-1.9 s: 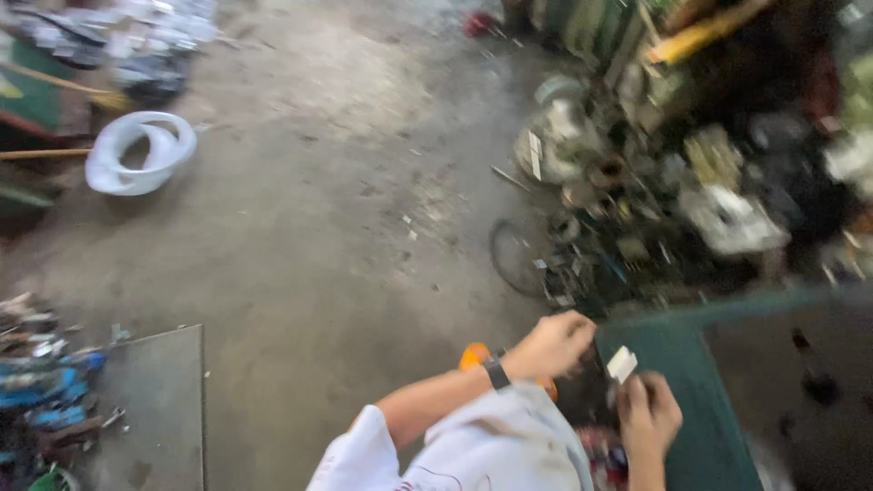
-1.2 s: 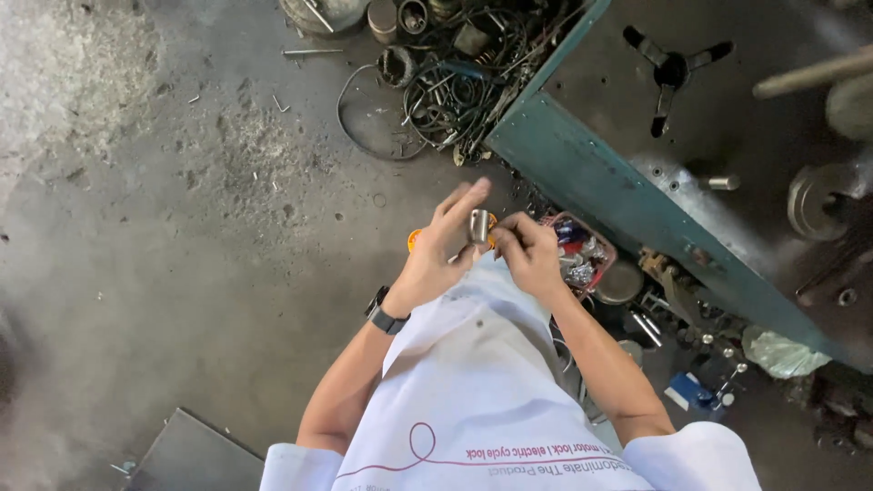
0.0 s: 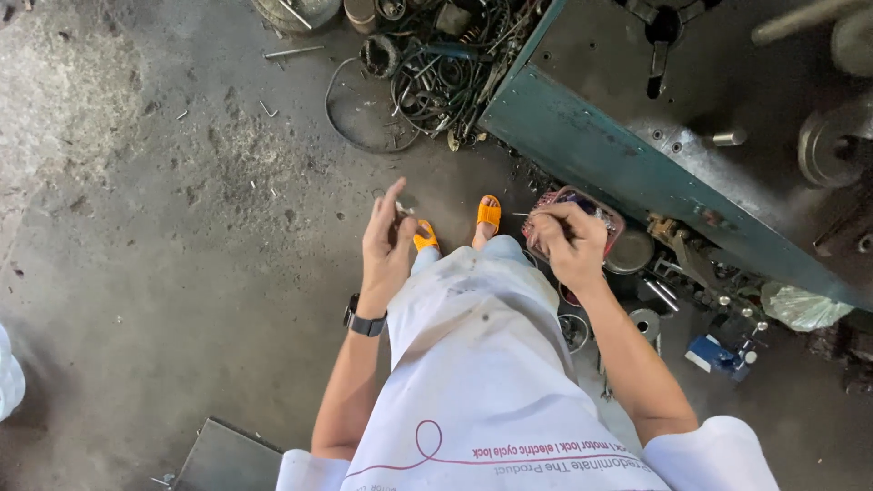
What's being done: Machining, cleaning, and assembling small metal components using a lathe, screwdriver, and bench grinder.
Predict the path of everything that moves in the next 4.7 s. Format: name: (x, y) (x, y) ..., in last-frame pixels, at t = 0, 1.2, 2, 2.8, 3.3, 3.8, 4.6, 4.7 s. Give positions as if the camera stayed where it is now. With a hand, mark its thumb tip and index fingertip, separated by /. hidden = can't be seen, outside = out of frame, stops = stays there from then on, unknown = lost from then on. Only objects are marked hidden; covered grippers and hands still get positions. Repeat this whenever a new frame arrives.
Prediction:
steel cylinder with side hole: (402, 210) (452, 240) (182, 306) (158, 309) (203, 287) (373, 231) (420, 249) (419, 239)
thin metal pin: (522, 214) (471, 238) hidden (467, 196) (458, 207) (403, 237) (430, 243) (437, 234)
left hand: (405, 218)/(400, 183) (464, 254)/(453, 229) (201, 309)/(156, 309) (180, 319)/(127, 320) (227, 299)/(183, 281) (373, 243)/(357, 214) (429, 251)/(419, 229) (438, 250)/(420, 226)
right hand: (541, 213)/(536, 219) (475, 236)/(476, 246) (530, 182)/(530, 192) (481, 196)/(482, 201) (473, 202)/(473, 211) (418, 238)/(415, 237) (437, 240)/(438, 249) (444, 231)/(449, 241)

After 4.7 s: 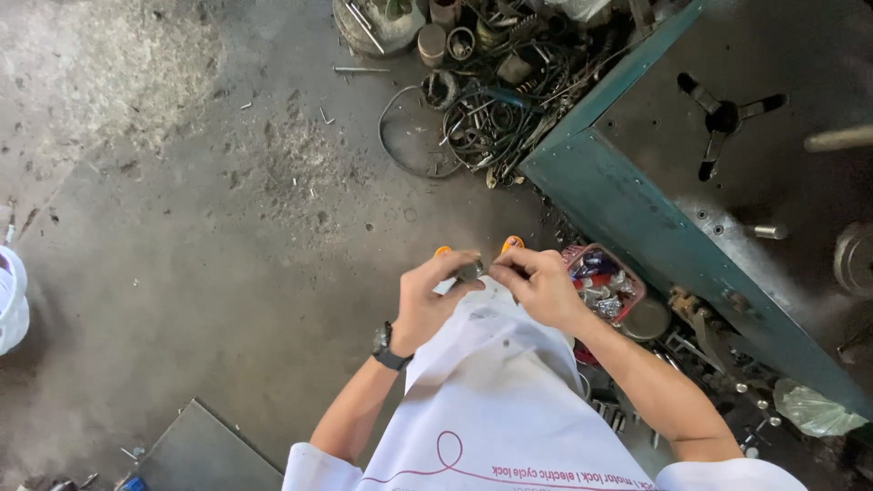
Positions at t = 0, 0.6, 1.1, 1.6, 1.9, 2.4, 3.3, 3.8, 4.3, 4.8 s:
steel cylinder with side hole: (469, 270) (486, 268) (489, 303) (496, 302) (519, 296) (621, 286) (660, 278) (674, 282) (697, 299) (714, 306)
left hand: (484, 283)/(473, 259) (497, 283)/(490, 256) (492, 313)/(498, 291) (494, 287)/(491, 307) (506, 340)/(508, 254) (604, 324)/(614, 246) (665, 286)/(693, 271) (690, 293)/(694, 279) (710, 303)/(699, 302) (713, 309)/(721, 296)
right hand: (493, 268)/(496, 278) (501, 272)/(504, 278) (491, 304)/(494, 316) (505, 304)/(498, 314) (531, 300)/(520, 312) (639, 294)/(627, 304) (659, 279)/(652, 290) (673, 288)/(666, 299) (709, 302)/(693, 315) (710, 307)/(709, 323)

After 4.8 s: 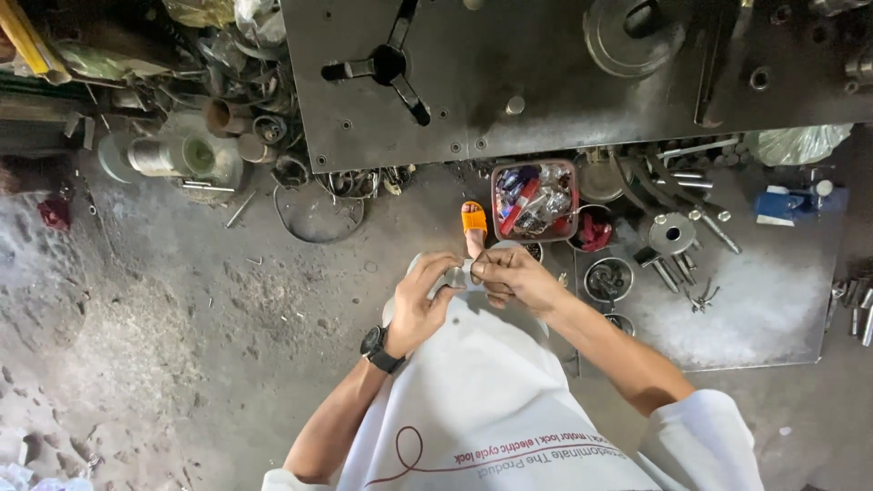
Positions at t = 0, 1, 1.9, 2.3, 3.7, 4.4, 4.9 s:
steel cylinder with side hole: (460, 276) hidden (366, 263) (231, 447) (280, 380) (353, 311) (333, 329)
left hand: (461, 279)/(459, 261) (383, 144)/(381, 137) (379, 271)/(362, 252) (232, 463)/(196, 474) (280, 393)/(274, 367) (345, 319)/(354, 307) (324, 340)/(333, 328)
right hand: (472, 267)/(482, 280) (527, 229)/(525, 238) (458, 251)/(457, 252) (247, 425)/(239, 406) (337, 326)/(340, 326) (703, 74)/(727, 71) (384, 177)/(386, 134)

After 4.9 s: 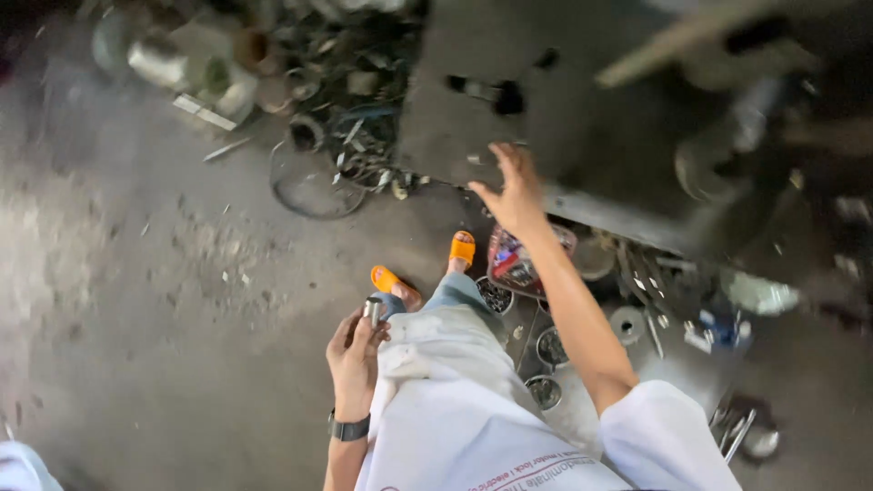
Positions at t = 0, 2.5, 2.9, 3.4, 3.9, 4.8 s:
steel cylinder with side hole: (372, 311) outside outside outside outside outside
left hand: (365, 320)/(368, 310) outside outside outside outside outside

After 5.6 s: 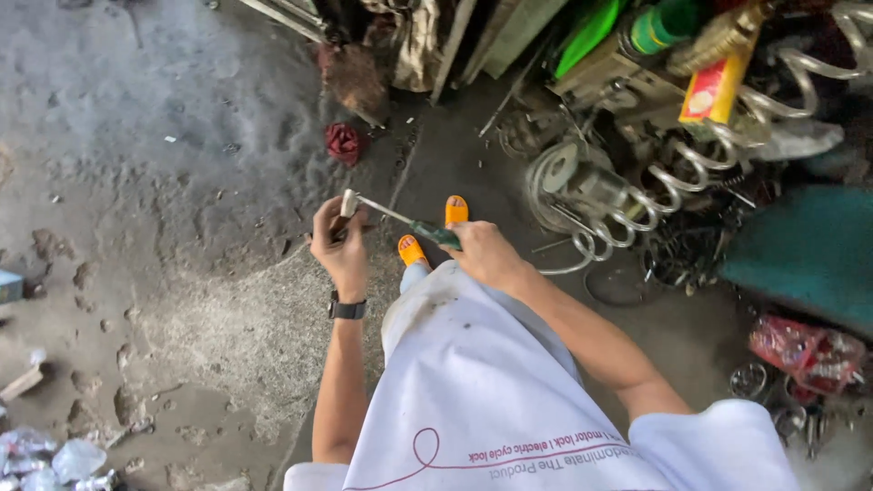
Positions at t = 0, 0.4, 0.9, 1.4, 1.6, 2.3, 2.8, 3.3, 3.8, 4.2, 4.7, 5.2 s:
steel cylinder with side hole: (349, 203) (346, 203) (347, 207) (357, 211) (352, 208) (362, 209) (363, 208) (356, 207) (379, 212) (365, 259) (392, 252) (384, 250)
green air blow gun with coiled hose: (436, 235) (430, 235) (434, 238) (442, 248) (446, 251) (452, 250) (454, 248) (452, 242) (413, 235) (437, 219) (434, 230) (438, 221)
left hand: (360, 212)/(342, 198) (356, 213)/(341, 200) (353, 217)/(336, 197) (362, 221)/(346, 202) (351, 218)/(350, 207) (363, 221)/(356, 206) (366, 222)/(355, 204) (362, 219)/(356, 204) (390, 220)/(390, 213) (382, 234)/(377, 234) (429, 238)/(419, 226) (427, 240)/(406, 217)
right hand: (442, 247)/(449, 243) (442, 246)/(446, 243) (444, 249)/(449, 246) (442, 254)/(440, 239) (444, 260)/(445, 247) (443, 263)/(448, 250) (447, 261)/(452, 254) (460, 261)/(464, 233) (418, 238)/(416, 233) (415, 229)/(424, 223) (418, 222)/(423, 217) (414, 238)/(433, 242)

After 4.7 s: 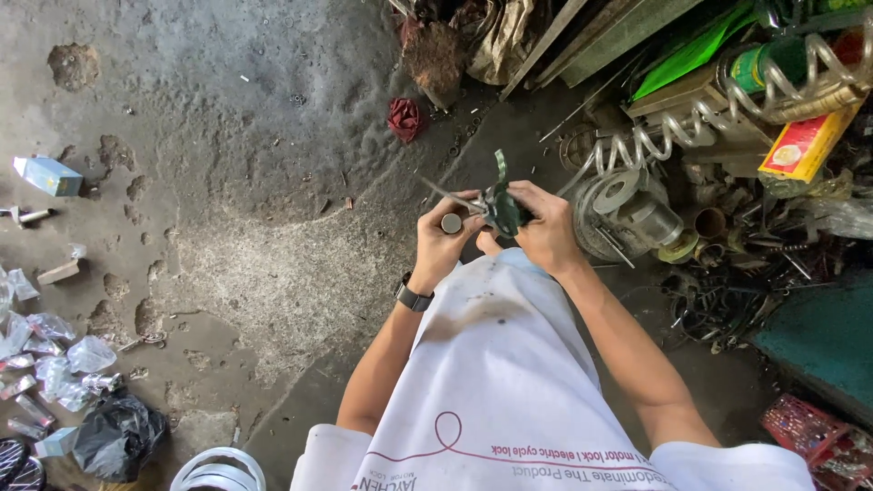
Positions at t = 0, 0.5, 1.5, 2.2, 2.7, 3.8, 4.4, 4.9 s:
steel cylinder with side hole: (452, 224) (444, 220) (368, 200) (373, 195) (378, 196) (392, 211) (372, 237) (342, 233)
small steel cylinder: (477, 206) (480, 211) (394, 173) (398, 167) (403, 170) (398, 184) (391, 215) (358, 199)
left hand: (492, 219)/(484, 205) (490, 220)/(473, 193) (387, 177)/(391, 164) (395, 176)/(394, 163) (403, 177)/(398, 164) (408, 194)/(387, 172) (390, 211)/(382, 194) (356, 207)/(350, 194)
right hand: (488, 198)/(494, 195) (481, 213)/(497, 222) (485, 230)/(492, 199) (485, 229)/(495, 214) (491, 230)/(497, 220) (492, 232)/(498, 217) unknown

